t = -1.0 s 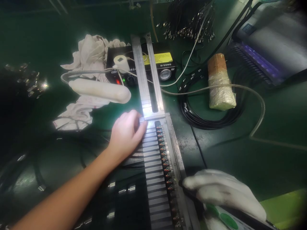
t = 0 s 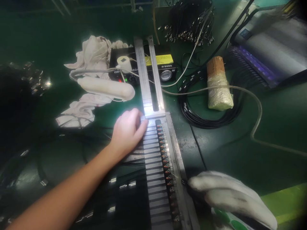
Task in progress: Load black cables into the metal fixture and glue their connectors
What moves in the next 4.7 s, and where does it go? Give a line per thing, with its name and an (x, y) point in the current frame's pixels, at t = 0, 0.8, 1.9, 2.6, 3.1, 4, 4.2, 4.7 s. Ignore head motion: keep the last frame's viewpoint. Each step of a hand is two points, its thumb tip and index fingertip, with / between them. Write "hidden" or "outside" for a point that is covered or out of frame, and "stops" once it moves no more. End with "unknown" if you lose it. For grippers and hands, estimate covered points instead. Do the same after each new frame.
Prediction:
black glue syringe with green and white label: (237, 222) (229, 217) (231, 219) (229, 215) outside outside outside outside
right hand: (211, 201)/(205, 203) (209, 219)/(202, 204) (212, 221)/(202, 204) (208, 208)/(203, 200) outside/(204, 219) outside/(205, 221) outside/(207, 220) outside/(203, 213)

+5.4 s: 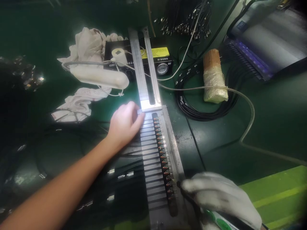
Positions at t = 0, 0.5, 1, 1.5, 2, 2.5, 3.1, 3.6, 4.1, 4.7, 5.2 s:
black glue syringe with green and white label: (225, 221) (227, 223) (228, 223) (228, 223) (225, 218) (229, 224) outside outside outside outside outside
right hand: (201, 215)/(197, 206) (205, 223)/(199, 210) (206, 224)/(201, 212) (205, 222)/(198, 208) (201, 216)/(197, 201) (205, 219)/(201, 206) outside/(200, 222) outside/(203, 226) outside/(203, 224) (207, 228)/(200, 218) (207, 221)/(202, 218)

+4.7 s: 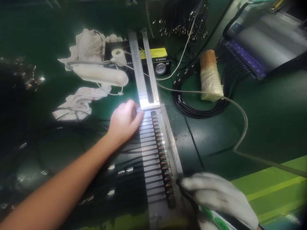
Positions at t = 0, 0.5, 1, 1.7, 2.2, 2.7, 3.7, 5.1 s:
black glue syringe with green and white label: (223, 220) (225, 228) outside outside outside outside outside outside
right hand: (202, 215)/(196, 206) (203, 210)/(198, 207) outside/(203, 226) (205, 220)/(199, 218) (205, 226)/(202, 223) (204, 226)/(201, 219) outside outside

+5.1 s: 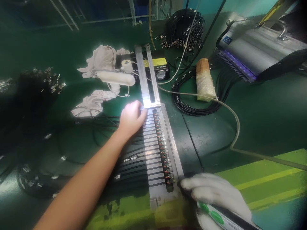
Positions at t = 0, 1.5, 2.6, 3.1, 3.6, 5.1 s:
black glue syringe with green and white label: (218, 216) (221, 222) (224, 226) (221, 221) (220, 219) outside
right hand: (198, 207)/(194, 198) (200, 214)/(196, 203) (203, 215)/(196, 206) (200, 212)/(195, 201) (201, 210)/(194, 202) (201, 217)/(198, 214)

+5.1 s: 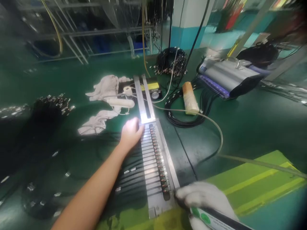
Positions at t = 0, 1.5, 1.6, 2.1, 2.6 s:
black glue syringe with green and white label: (207, 219) (249, 118) (232, 124) (209, 127) (190, 102)
tape-wrapped brown syringe holder: (190, 98) hidden hidden hidden (177, 123)
right hand: (190, 211)/(186, 206) (256, 108)/(236, 112) (243, 115)/(214, 121) (222, 117)/(183, 115) (222, 109)/(206, 107)

